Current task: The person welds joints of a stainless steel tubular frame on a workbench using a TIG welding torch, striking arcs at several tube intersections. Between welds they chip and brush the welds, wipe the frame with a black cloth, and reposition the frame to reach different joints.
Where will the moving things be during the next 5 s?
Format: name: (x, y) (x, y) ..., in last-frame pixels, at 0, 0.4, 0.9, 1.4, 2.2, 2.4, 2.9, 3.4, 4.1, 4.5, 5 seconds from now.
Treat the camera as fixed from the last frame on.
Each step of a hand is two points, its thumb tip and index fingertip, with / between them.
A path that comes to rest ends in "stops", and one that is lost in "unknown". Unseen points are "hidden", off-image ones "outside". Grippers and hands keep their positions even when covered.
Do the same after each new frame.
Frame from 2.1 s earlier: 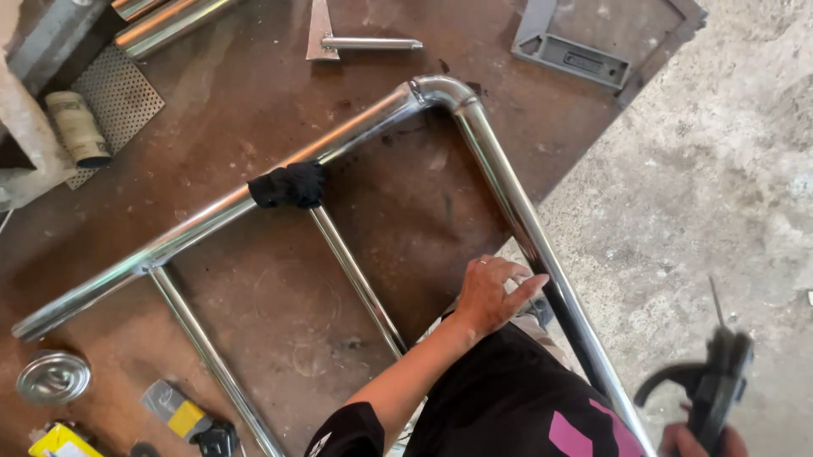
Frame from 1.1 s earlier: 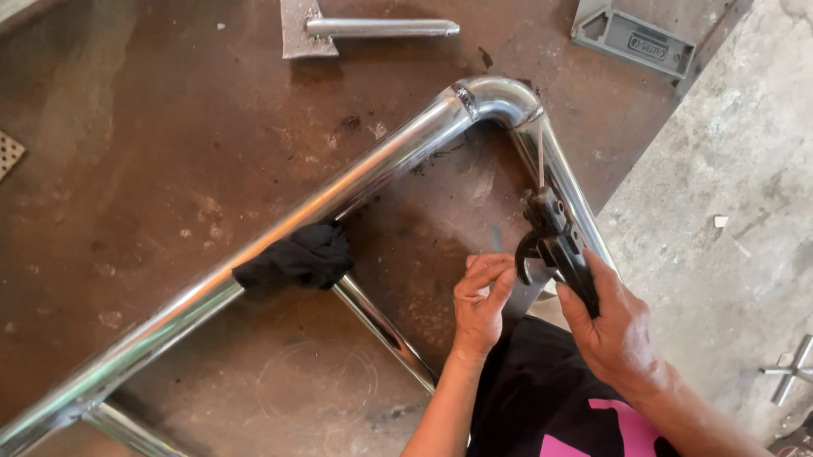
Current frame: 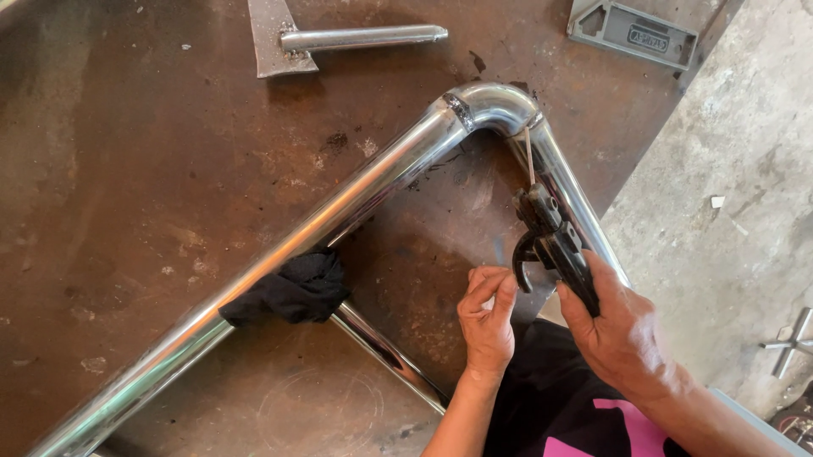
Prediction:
right hand: (565, 295)/(584, 253) (565, 296)/(583, 253) (565, 295)/(583, 254) (565, 293)/(579, 252) (564, 293)/(582, 255) (564, 291)/(580, 254) (566, 294)/(586, 252) (563, 292)/(579, 253) (561, 292)/(578, 254) (560, 284)/(561, 249) (559, 291)/(576, 251)

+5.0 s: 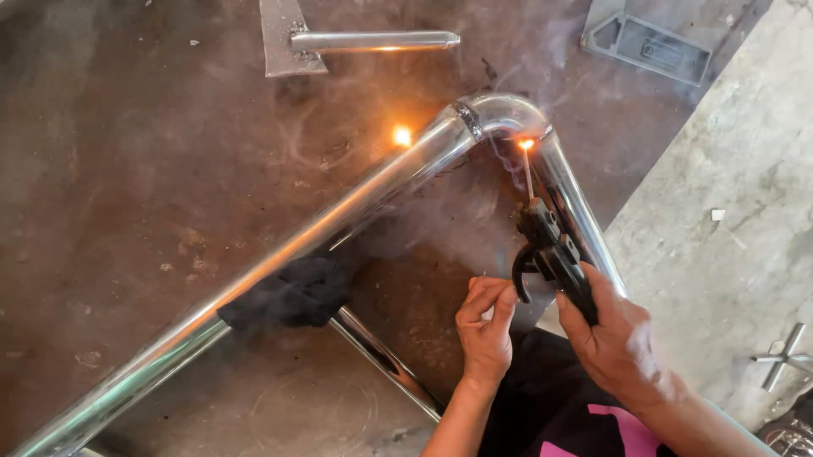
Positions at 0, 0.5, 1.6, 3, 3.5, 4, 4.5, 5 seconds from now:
right hand: (563, 305)/(582, 266) (565, 304)/(573, 267) (562, 303)/(572, 264) (557, 301)/(567, 259) (556, 304)/(568, 263) (552, 295)/(563, 259) (554, 297)/(568, 257) (556, 293)/(562, 260)

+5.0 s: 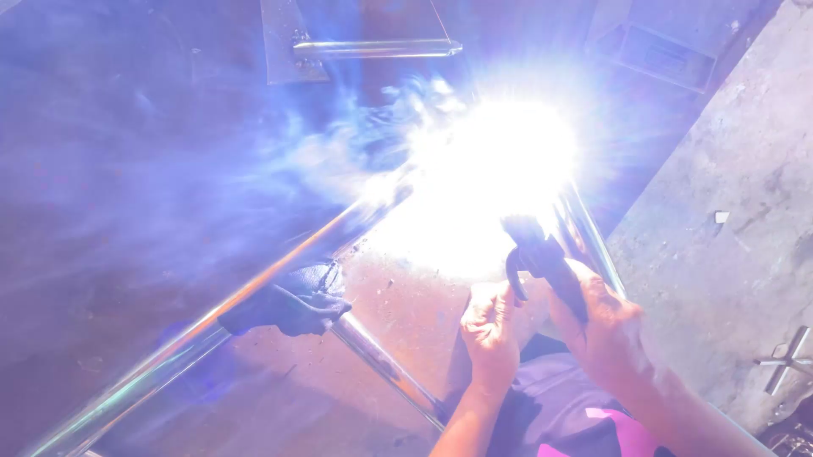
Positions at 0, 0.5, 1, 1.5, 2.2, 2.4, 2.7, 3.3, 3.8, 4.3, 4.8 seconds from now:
black welding electrode holder: (542, 259) (569, 273) (706, 296) outside outside (803, 453) outside outside outside outside outside
stainless steel tubular frame: (385, 368) (385, 368) (385, 368) (385, 368) (424, 401) (435, 395) (443, 386) (456, 361) (470, 291) (480, 253) (480, 253)
black cloth: (290, 302) (290, 302) (335, 294) (524, 121) (443, 25) stops
left hand: (507, 297)/(522, 293) (489, 321)/(486, 315) (374, 325)/(350, 321) (617, 149)/(573, 147) outside outside outside outside (621, 421)/(609, 404) outside outside
right hand: (558, 301)/(565, 268) (581, 321)/(596, 281) (699, 348)/(707, 314) outside outside outside outside outside outside outside outside

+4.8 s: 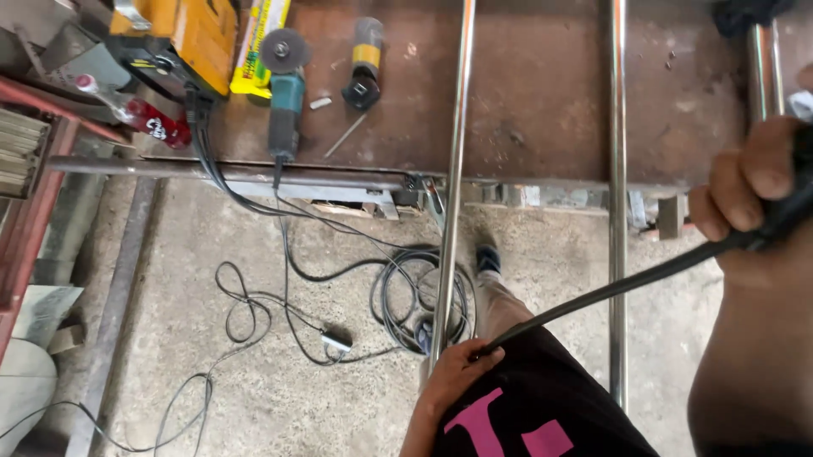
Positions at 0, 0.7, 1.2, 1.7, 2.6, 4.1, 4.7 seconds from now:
black welding electrode holder: (794, 190) outside (529, 19) (515, 54) (513, 65) (488, 97) (491, 93)
steel chipping hammer: (697, 4) (697, 4) (697, 4) outside outside outside outside
left hand: (498, 356)/(496, 357) (544, 97)/(539, 98) (570, 43)/(565, 39) (557, 78)/(549, 73) (555, 61)/(547, 67) (530, 90)/(519, 94) (532, 88)/(523, 89)
right hand: (785, 202)/outside outside outside outside outside outside outside

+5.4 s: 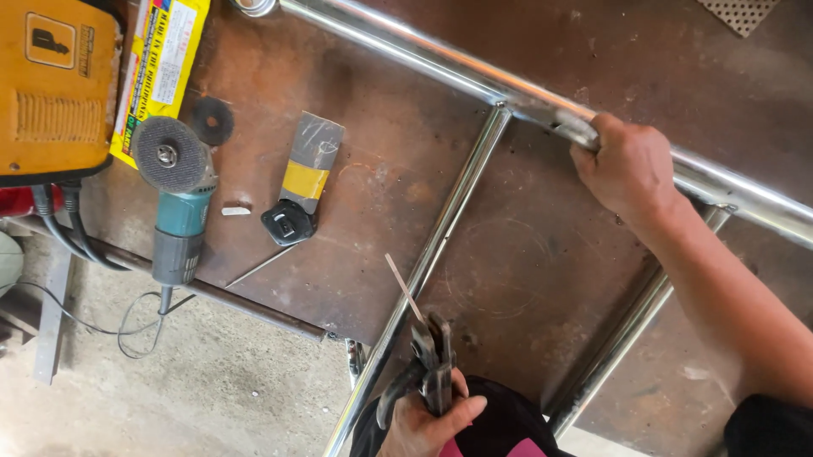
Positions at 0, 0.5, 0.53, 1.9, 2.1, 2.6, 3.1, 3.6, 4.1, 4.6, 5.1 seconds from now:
black welding electrode holder: (434, 363) (545, 275) (559, 271) (522, 180) (519, 179) (518, 177) (519, 178) (518, 178) (516, 177) (513, 176) (509, 176)
steel chipping hammer: (578, 132) (515, 268) stops
left hand: (475, 405)/(464, 401) (559, 343)/(551, 292) (570, 343)/(559, 283) (483, 196)/(483, 187) (482, 195)/(481, 186) (480, 194)/(480, 187) (480, 193)/(481, 187) (479, 192)/(480, 185) (478, 192)/(480, 186) (476, 192)/(476, 187) (474, 194)/(471, 186)
right hand: (587, 143)/(600, 148) (527, 338)/(513, 316) (547, 331)/(537, 322) (532, 228)/(551, 177) (530, 226)/(549, 177) (529, 225)/(549, 176) (530, 226)/(551, 177) (531, 225)/(553, 178) (528, 226)/(551, 178) (523, 225)/(549, 177) (520, 224)/(546, 175)

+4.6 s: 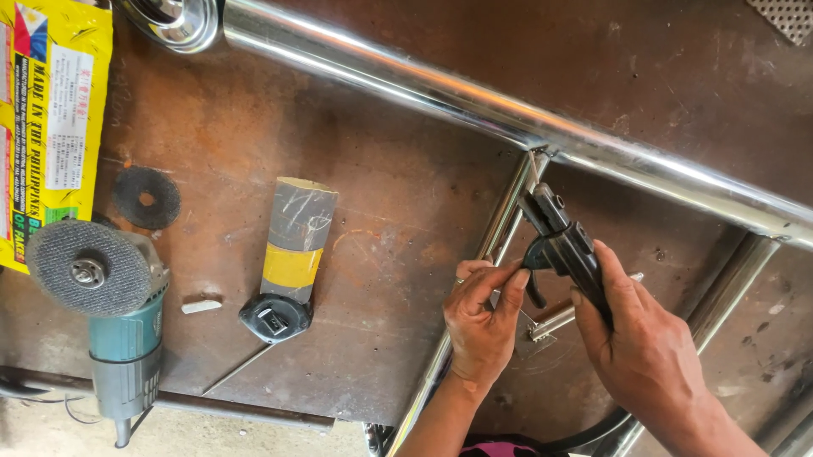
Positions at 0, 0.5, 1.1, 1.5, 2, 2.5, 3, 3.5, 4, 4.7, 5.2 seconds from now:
left hand: (530, 277)/(528, 269) (527, 279)/(521, 268) (523, 287)/(515, 284) (531, 282)/(525, 280) (531, 278)/(526, 277) (527, 282)/(526, 276) (535, 276)/(531, 274) (528, 278)/(523, 272) (540, 275)/(535, 273) (536, 279)/(531, 278) (544, 272)/(539, 271)
right hand: (582, 301)/(609, 241) (580, 302)/(608, 242) (592, 311)/(595, 268) (590, 307)/(609, 249) (585, 305)/(608, 248) (587, 301)/(589, 252) (588, 299)/(608, 247) stops

